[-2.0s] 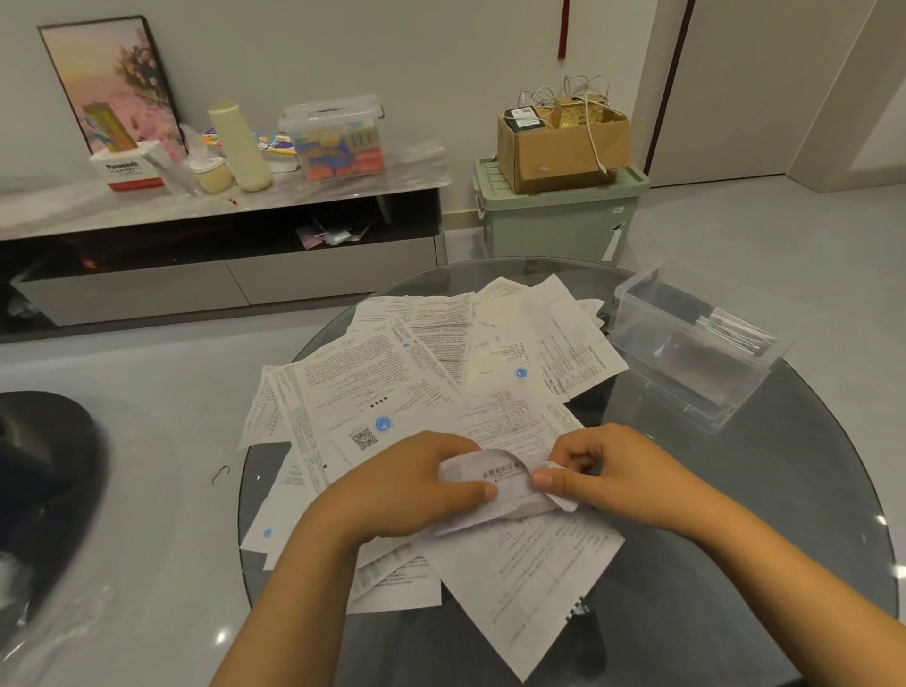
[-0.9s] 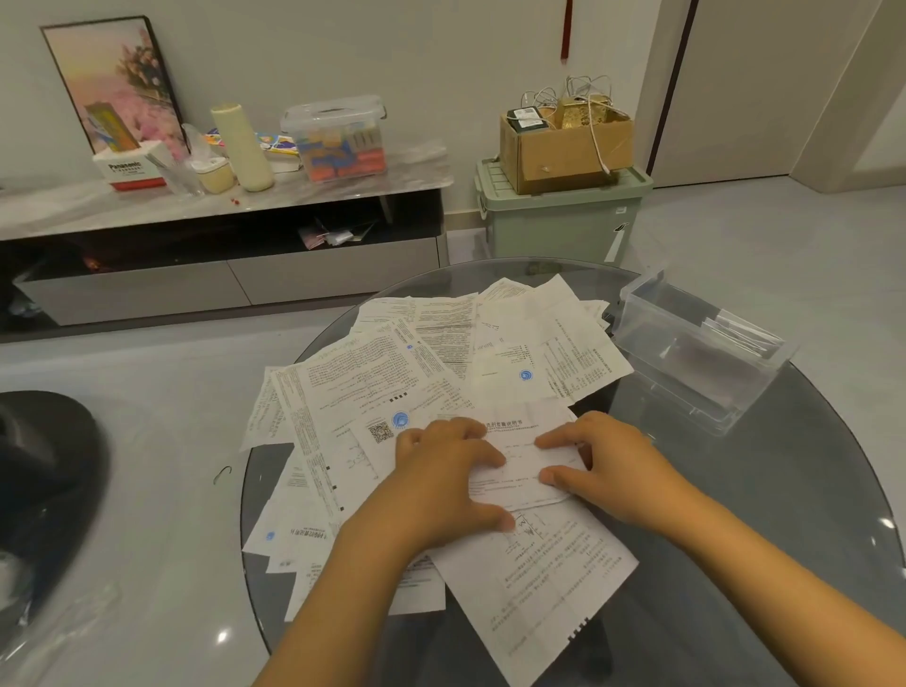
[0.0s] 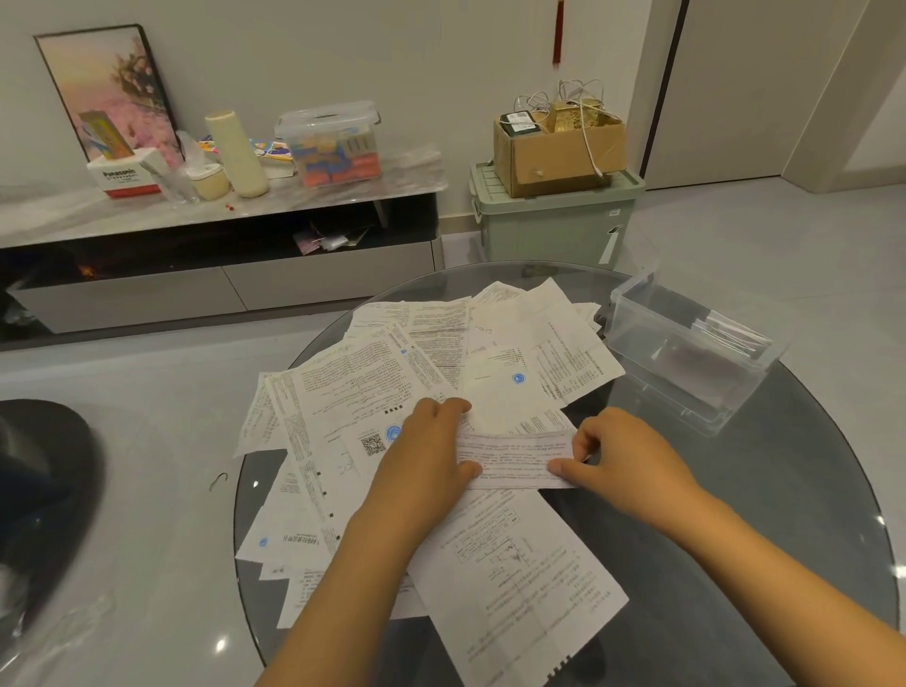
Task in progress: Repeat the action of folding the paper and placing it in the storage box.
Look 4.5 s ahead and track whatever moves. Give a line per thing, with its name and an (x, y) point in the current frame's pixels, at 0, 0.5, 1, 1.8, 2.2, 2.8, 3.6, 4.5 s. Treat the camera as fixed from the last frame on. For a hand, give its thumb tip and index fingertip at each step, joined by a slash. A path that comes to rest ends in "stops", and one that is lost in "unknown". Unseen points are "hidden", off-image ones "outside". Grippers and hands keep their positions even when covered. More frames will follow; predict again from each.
white printed leaflet: (512, 462) (530, 478) (539, 495) (515, 460) (510, 459) (510, 468) (502, 456) (523, 432)
left hand: (484, 451)/(472, 390) (514, 463)/(513, 439) (575, 547)/(565, 462) (517, 474)/(517, 399) (507, 472)/(506, 405) (535, 489)/(513, 449) (498, 452)/(500, 422) (512, 420)/(513, 431)
right hand: (547, 458)/(582, 463) (554, 477)/(539, 444) (558, 468)/(543, 476) (529, 482)/(520, 427) (526, 477)/(514, 463) (525, 478)/(524, 488) (515, 457)/(511, 442) (535, 431)/(534, 435)

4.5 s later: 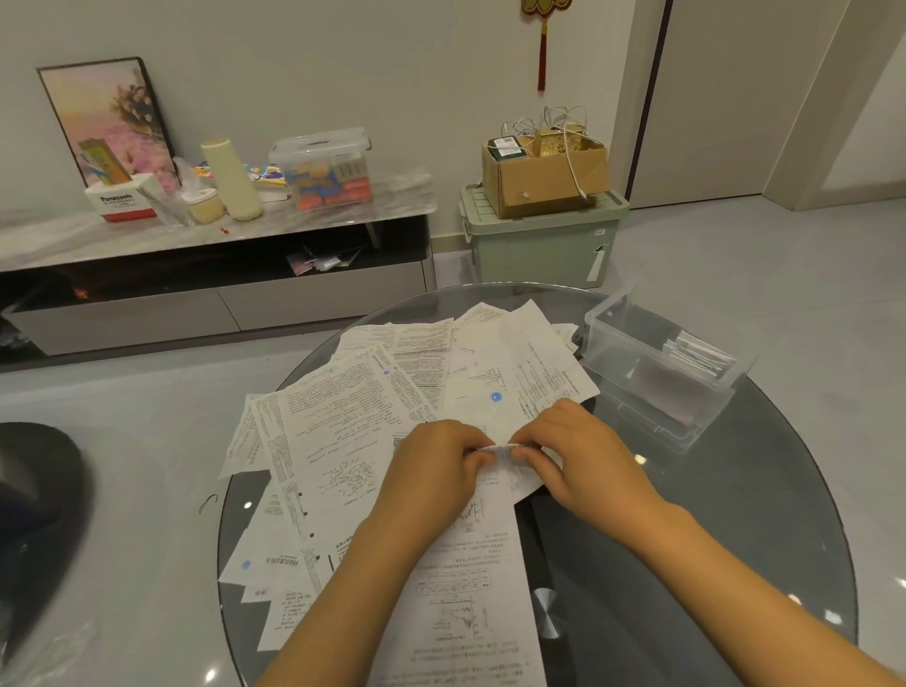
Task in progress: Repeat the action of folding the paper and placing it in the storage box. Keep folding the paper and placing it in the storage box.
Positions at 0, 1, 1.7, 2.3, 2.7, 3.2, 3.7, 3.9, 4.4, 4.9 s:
white printed leaflet: (500, 450) (701, 313) (713, 336) (714, 350) (713, 350) (712, 355) hidden hidden hidden hidden
left hand: (489, 440)/(491, 450) (680, 317)/(673, 295) (711, 348)/(706, 351) (706, 343)/(711, 336) (706, 346)/(698, 344) (705, 346)/(700, 340) (694, 348)/(701, 356) (699, 356)/(709, 368) (697, 340)/(717, 342) (652, 331)/(674, 315)
right hand: (510, 450)/(511, 454) (729, 312)/(720, 306) (740, 331)/(730, 324) (751, 335)/(736, 340) (750, 336)/(735, 338) (752, 335)/(731, 344) (749, 343)/(736, 357) (747, 344)/(734, 358) (751, 338)/(723, 347) (704, 341)/(689, 319)

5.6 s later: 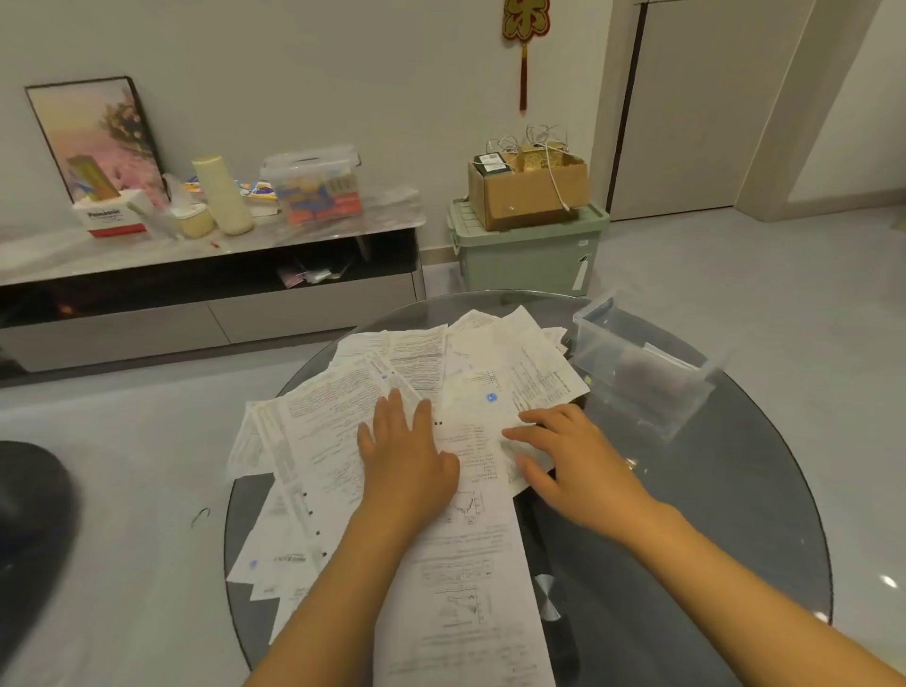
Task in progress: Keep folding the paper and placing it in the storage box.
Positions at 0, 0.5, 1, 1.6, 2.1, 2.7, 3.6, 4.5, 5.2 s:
long white leaflet with QR code and blue dot: (460, 559) (499, 549) (486, 489) (482, 464) (489, 447) (488, 453) (486, 452) (521, 465) (501, 458)
left hand: (447, 440)/(423, 388) (462, 461)/(442, 399) (446, 406)/(415, 343) (497, 478)/(484, 471) (468, 476)/(467, 422) (479, 484)/(479, 443) (463, 451)/(448, 394) (533, 476)/(522, 472) (501, 474)/(498, 401)
right hand: (513, 447)/(498, 418) (487, 483)/(492, 418) (497, 543)/(472, 468) (493, 519)/(499, 490) (505, 462)/(505, 413) (516, 489)/(503, 434) (517, 452)/(507, 415) (513, 463)/(509, 451) (511, 465)/(498, 413)

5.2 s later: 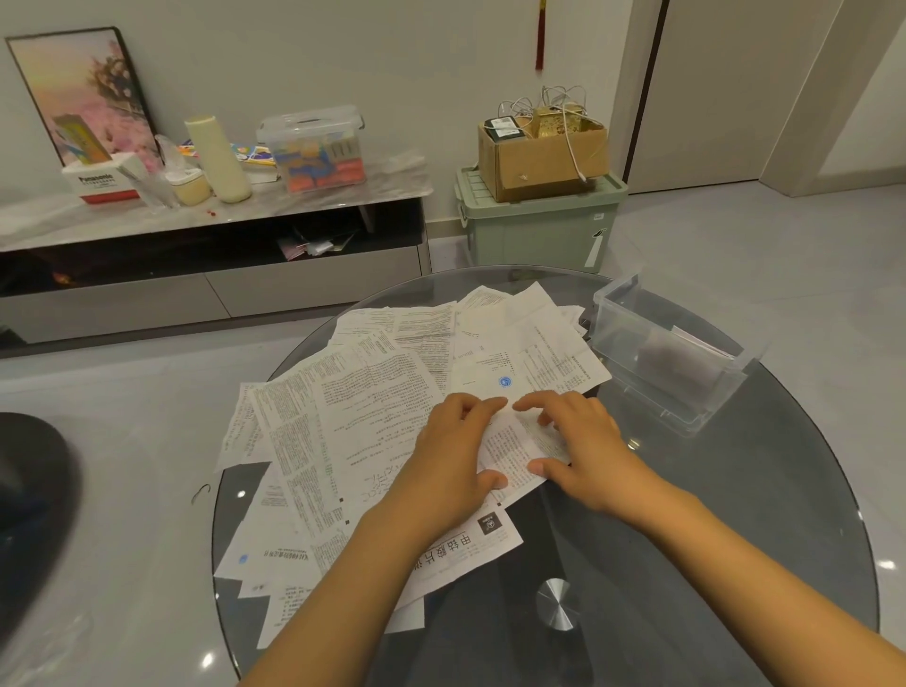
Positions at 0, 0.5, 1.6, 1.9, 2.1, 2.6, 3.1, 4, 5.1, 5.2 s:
long white leaflet with QR code and blue dot: (511, 446) (510, 465) (512, 455) (525, 440) (553, 414) (671, 301) (730, 298) hidden hidden hidden
left hand: (511, 465)/(510, 386) (526, 485)/(515, 442) (513, 455)/(500, 432) (526, 429)/(520, 412) (547, 400)/(544, 383) (660, 306)/(657, 301) (716, 317)/(716, 315) (691, 304)/(698, 332) (533, 451)/(540, 411) (497, 470)/(498, 431)
right hand: (522, 455)/(509, 398) (519, 470)/(503, 439) (520, 442)/(529, 433) (532, 411)/(533, 399) (557, 383)/(566, 350) (693, 303)/(690, 295) (752, 298)/(743, 291) (744, 312)/(731, 315) (577, 424)/(562, 414) (553, 446)/(540, 434)

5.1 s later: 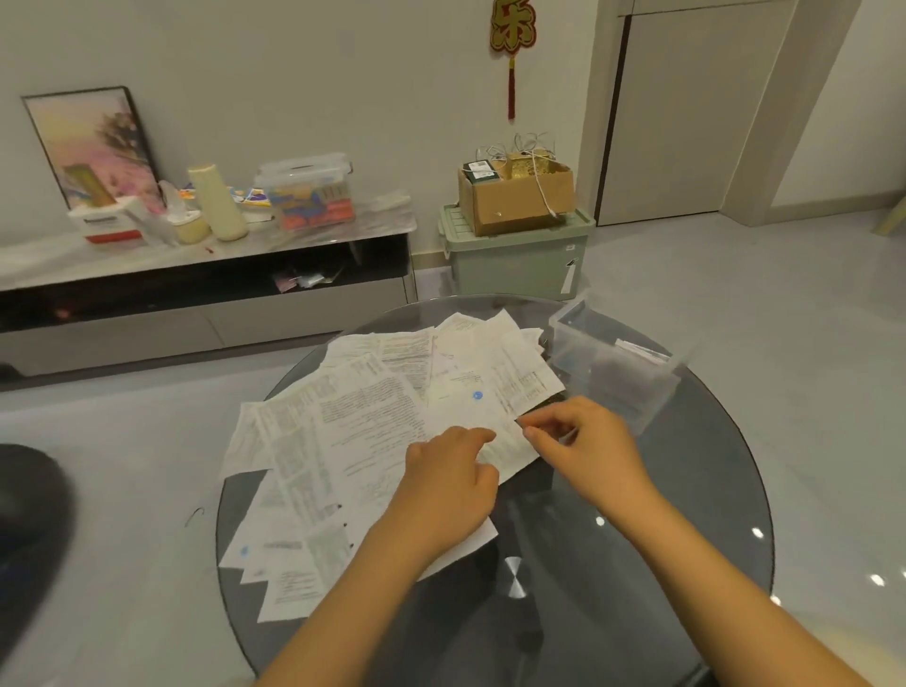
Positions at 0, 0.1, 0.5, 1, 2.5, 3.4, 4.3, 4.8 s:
white leaflet with bold title and black logo: (382, 460) (382, 460) (425, 449) (430, 455) (468, 478) (466, 472) (471, 481) (474, 485)
left hand: (489, 448)/(497, 417) (462, 466)/(464, 435) (468, 486)/(477, 437) (485, 553)/(482, 480) (452, 496)/(429, 420) (455, 490)/(462, 493) (446, 489)/(434, 423) (463, 498)/(459, 460)
right hand: (527, 425)/(514, 418) (508, 445)/(498, 435) (494, 507)/(479, 474) (489, 527)/(476, 504) (493, 470)/(490, 413) (479, 507)/(465, 487) (482, 486)/(489, 411) (483, 500)/(465, 456)

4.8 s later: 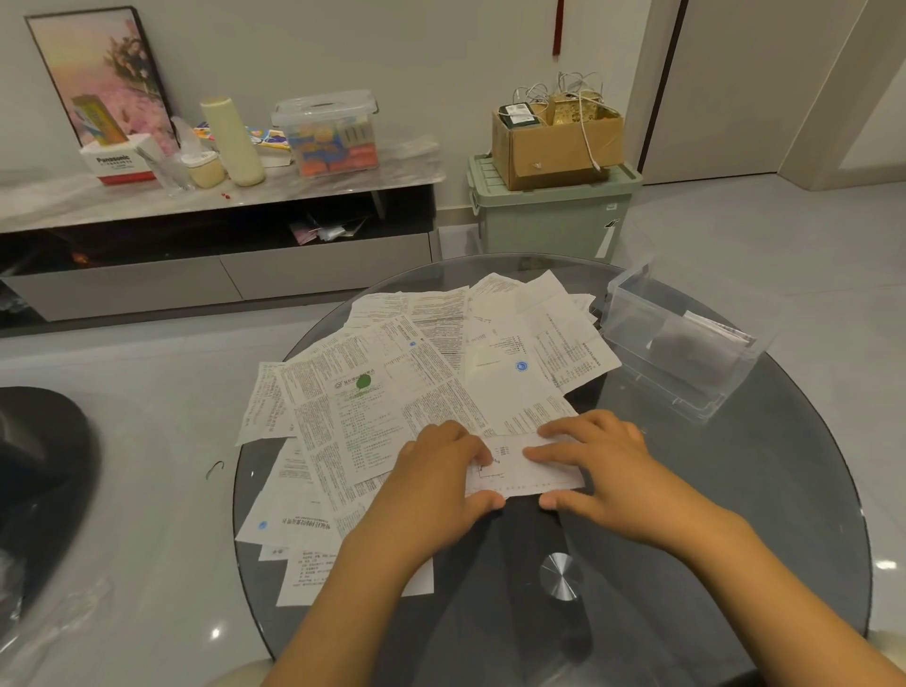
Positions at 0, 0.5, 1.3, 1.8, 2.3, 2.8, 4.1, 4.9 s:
white leaflet with bold title and black logo: (512, 466) (521, 479) (527, 498) (527, 485) (522, 455) (515, 454) (508, 454) (591, 411)
left hand: (505, 483)/(500, 440) (486, 474)/(513, 451) (544, 553)/(534, 461) (546, 523)/(540, 483) (509, 466)/(511, 395) (510, 466)/(523, 397) (502, 440)/(515, 412) (570, 387)/(578, 393)
right hand: (528, 487)/(507, 435) (531, 522)/(519, 467) (548, 544)/(522, 500) (541, 486)/(539, 491) (526, 474)/(531, 407) (522, 464)/(512, 445) (510, 456)/(507, 438) (598, 393)/(587, 395)

